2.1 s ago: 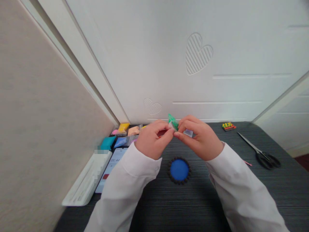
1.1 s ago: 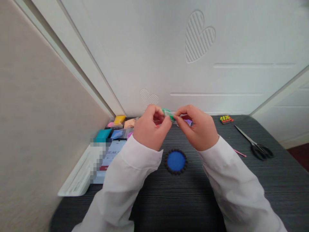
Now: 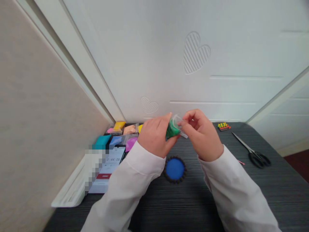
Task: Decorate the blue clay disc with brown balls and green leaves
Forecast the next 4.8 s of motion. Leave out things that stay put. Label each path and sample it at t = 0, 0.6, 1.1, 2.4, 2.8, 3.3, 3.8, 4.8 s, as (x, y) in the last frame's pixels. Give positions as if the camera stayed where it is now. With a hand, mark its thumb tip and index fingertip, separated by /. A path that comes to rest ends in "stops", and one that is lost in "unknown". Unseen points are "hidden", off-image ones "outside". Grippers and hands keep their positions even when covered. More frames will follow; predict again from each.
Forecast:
small clear zip bag of green clay: (174, 128) (169, 134) (158, 136) (169, 124) (169, 128) (166, 129) (171, 132) (172, 141)
left hand: (180, 136)/(173, 115) (175, 137)/(174, 121) (176, 137)/(166, 143) (173, 124)/(176, 118) (175, 135)/(175, 129) (171, 131)/(174, 129) (177, 137)/(175, 136) (181, 147)/(182, 148)
right hand: (183, 124)/(185, 121) (181, 141)/(175, 130) (196, 133)/(189, 127) (187, 127)/(182, 126) (180, 136)/(178, 136) (183, 138)/(182, 141) (178, 138)/(181, 131) (186, 142)/(185, 133)

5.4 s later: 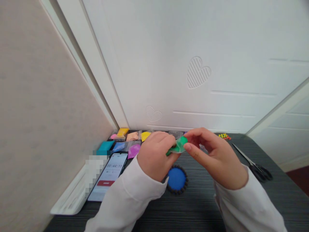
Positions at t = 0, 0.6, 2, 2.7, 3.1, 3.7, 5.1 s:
small clear zip bag of green clay: (177, 147) (178, 146) (175, 144) (164, 139) (169, 142) (156, 135) (152, 133)
piece of green clay: hidden (186, 141) (187, 141) (204, 137) (194, 144) (211, 136) (200, 126)
left hand: (180, 147)/(173, 151) (181, 147)/(178, 147) (177, 147)/(176, 143) (171, 143)/(165, 138) (174, 146)/(170, 140) (163, 139)/(158, 134) (159, 135)/(153, 130)
right hand: (187, 148)/(185, 138) (183, 149)/(180, 140) (184, 146)/(184, 137) (202, 136)/(196, 137) (181, 143)/(178, 143) (201, 130)/(198, 132) (205, 128)/(202, 128)

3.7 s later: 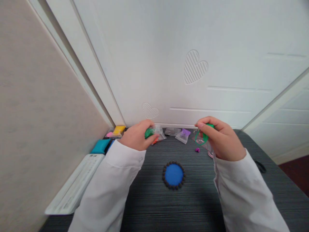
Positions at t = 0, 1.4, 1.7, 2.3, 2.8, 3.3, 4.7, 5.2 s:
small clear zip bag of green clay: (153, 132) (148, 130) (147, 130) (147, 129) (152, 133) (165, 137) (168, 147) (167, 146)
piece of green clay: (208, 131) (197, 121) (213, 117) (201, 124) (197, 131) (193, 140) (194, 150) (191, 149)
left hand: (160, 135)/(155, 131) (156, 131)/(149, 127) (155, 131)/(149, 127) (154, 131)/(149, 127) (162, 135)/(154, 129) (175, 145)/(171, 136) (183, 164)/(180, 147) (182, 162)/(181, 150)
right hand: (198, 125)/(195, 128) (202, 123)/(199, 123) (227, 110)/(211, 115) (207, 120)/(203, 115) (228, 109)/(218, 136) (176, 141)/(174, 132) (182, 156)/(169, 149) (178, 156)/(169, 149)

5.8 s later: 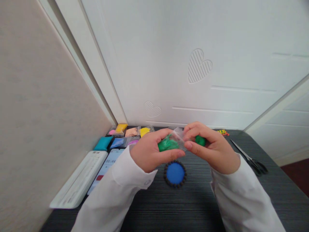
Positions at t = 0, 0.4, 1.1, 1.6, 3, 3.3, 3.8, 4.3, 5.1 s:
small clear zip bag of green clay: (170, 142) (169, 138) (177, 141) (175, 144) (174, 143) (175, 144) (171, 135) (172, 142) (173, 143)
piece of green clay: (200, 140) (200, 143) (209, 141) (207, 142) (200, 143) (197, 143) (208, 134) outside hidden
left hand: (184, 152)/(180, 143) (183, 143)/(180, 136) (181, 144)/(182, 136) (170, 141)/(172, 138) (172, 142)/(174, 140) (174, 141)/(176, 140) (160, 129)/(162, 127) (167, 137)/(166, 136) (152, 154)/(154, 140)
right hand: (189, 146)/(186, 141) (186, 144)/(185, 147) (195, 143)/(200, 151) (192, 145)/(185, 140) (185, 141)/(179, 137) (184, 141)/(180, 139) (195, 132)/(195, 133) outside (201, 181)/(199, 163)

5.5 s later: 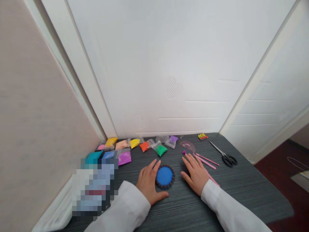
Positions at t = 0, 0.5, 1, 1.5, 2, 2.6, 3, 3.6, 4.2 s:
left hand: (166, 198)/(160, 164) (163, 170)/(157, 155) (156, 161)/(154, 155) (156, 162)/(154, 156) (156, 163)/(154, 156) (156, 164)/(155, 159) (162, 169)/(162, 160) (162, 169)/(163, 161) (164, 171)/(164, 161)
right hand: (184, 174)/(183, 159) (182, 169)/(181, 158) (190, 204)/(186, 181) (184, 187)/(183, 166) (180, 174)/(181, 156) (183, 178)/(183, 159) (185, 189)/(184, 168) (183, 187)/(183, 166) (182, 181)/(184, 163)

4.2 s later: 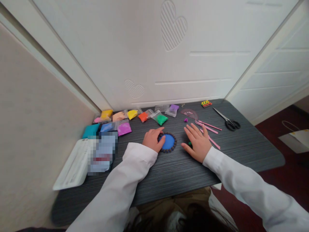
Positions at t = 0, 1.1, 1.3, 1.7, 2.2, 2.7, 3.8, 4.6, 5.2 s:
left hand: (164, 137)/(164, 128) (162, 137)/(160, 134) (161, 136)/(160, 134) (161, 136)/(160, 135) (160, 135)/(159, 134) (159, 136)/(156, 137) (160, 138)/(158, 138) (154, 138)/(154, 140) (156, 138)/(154, 140)
right hand: (183, 144)/(184, 129) (197, 139)/(193, 137) stops

